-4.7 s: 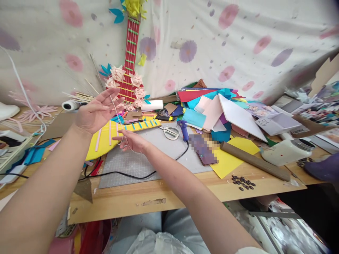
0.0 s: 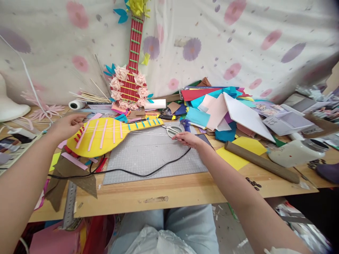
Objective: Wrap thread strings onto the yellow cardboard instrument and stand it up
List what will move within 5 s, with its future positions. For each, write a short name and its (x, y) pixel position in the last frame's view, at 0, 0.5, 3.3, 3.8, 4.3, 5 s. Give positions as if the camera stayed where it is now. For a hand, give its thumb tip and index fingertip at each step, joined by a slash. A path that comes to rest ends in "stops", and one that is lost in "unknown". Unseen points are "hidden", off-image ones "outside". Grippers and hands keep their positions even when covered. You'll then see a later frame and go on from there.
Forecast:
yellow cardboard instrument: (109, 134) (109, 134) (109, 134) (112, 134) (120, 136) (129, 136)
length of white thread: (128, 132) (128, 131) (130, 139) (126, 137) (130, 124) (116, 133)
right hand: (173, 136)/(173, 140) (171, 135)/(171, 139) (165, 134)/(165, 128) (145, 131)/(139, 118) (144, 130)/(138, 125) (115, 133)/(120, 135)

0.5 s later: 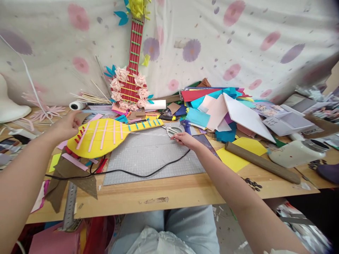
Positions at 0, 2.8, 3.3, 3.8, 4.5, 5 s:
yellow cardboard instrument: (110, 135) (110, 135) (113, 135) (120, 136) (129, 137) (130, 136)
length of white thread: (128, 131) (131, 139) (126, 138) (131, 125) (116, 134) (109, 135)
right hand: (172, 135)/(171, 140) (165, 135)/(165, 129) (145, 132)/(139, 119) (144, 130)/(138, 125) (115, 133)/(120, 136) (111, 134)/(114, 136)

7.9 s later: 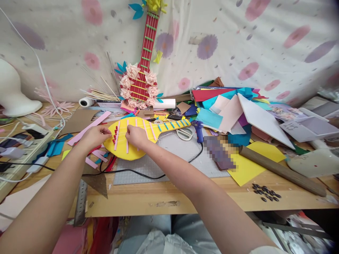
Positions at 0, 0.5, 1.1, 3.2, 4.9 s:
length of white thread: (120, 134) (127, 134) (118, 136) (117, 136) (123, 136)
left hand: (112, 136)/(110, 135) (122, 137)/(122, 138) (109, 140)/(110, 139) unknown

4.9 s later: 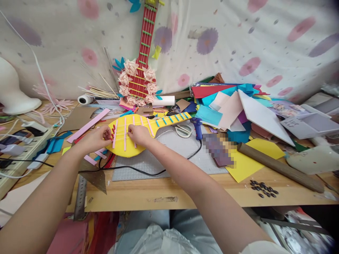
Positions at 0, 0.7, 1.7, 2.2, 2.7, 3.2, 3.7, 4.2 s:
yellow cardboard instrument: (138, 133) (139, 133) (137, 132) (117, 133) (111, 133) (112, 135) (115, 135) (116, 136)
length of white thread: (121, 133) (124, 134) (161, 122) (138, 130) (137, 135) (123, 134) stops
right hand: (129, 132)/(129, 133) (127, 132)/(129, 133) (166, 122)/(168, 124) (157, 128)/(159, 131) (164, 133)/(166, 136) (167, 134)/(169, 137) (170, 134)/(171, 137) (173, 134)/(175, 136)

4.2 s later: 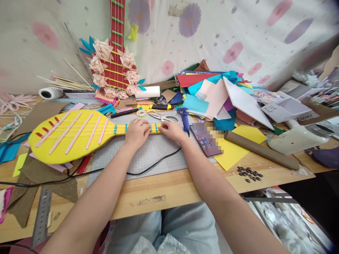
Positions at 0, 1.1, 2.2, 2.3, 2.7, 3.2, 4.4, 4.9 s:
left hand: (150, 128)/(151, 128) (154, 132)/(157, 132) (153, 133)/(157, 132) (153, 133)/(157, 132) (153, 133)/(157, 132) (154, 132)/(153, 126) (155, 130)/(156, 129) (155, 130)/(156, 130)
right hand: (159, 128)/(161, 130) (159, 128)/(162, 130) (160, 129)/(161, 131) (160, 129)/(162, 131) (162, 124)/(162, 126) (161, 130)/(161, 124) (162, 130)/(162, 128) (183, 134)/(178, 131)

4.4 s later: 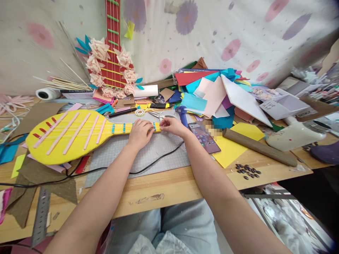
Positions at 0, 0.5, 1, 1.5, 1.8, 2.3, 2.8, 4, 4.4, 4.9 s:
left hand: (154, 129)/(154, 128) (153, 129)/(154, 129) (153, 130)/(154, 129) (153, 130)/(154, 128) (152, 130)/(154, 130) (154, 132)/(156, 134) (156, 133)/(156, 133) (143, 123)/(143, 123) (150, 132)/(149, 121) (150, 134)/(149, 120)
right hand: (161, 129)/(160, 127) (182, 133)/(176, 129) (204, 129)/(197, 124) (172, 133)/(174, 135) (159, 126)/(159, 126) (160, 128)/(160, 129) (184, 133)/(186, 128) (188, 127)/(193, 136) (169, 132)/(169, 132) (177, 134)/(177, 131)

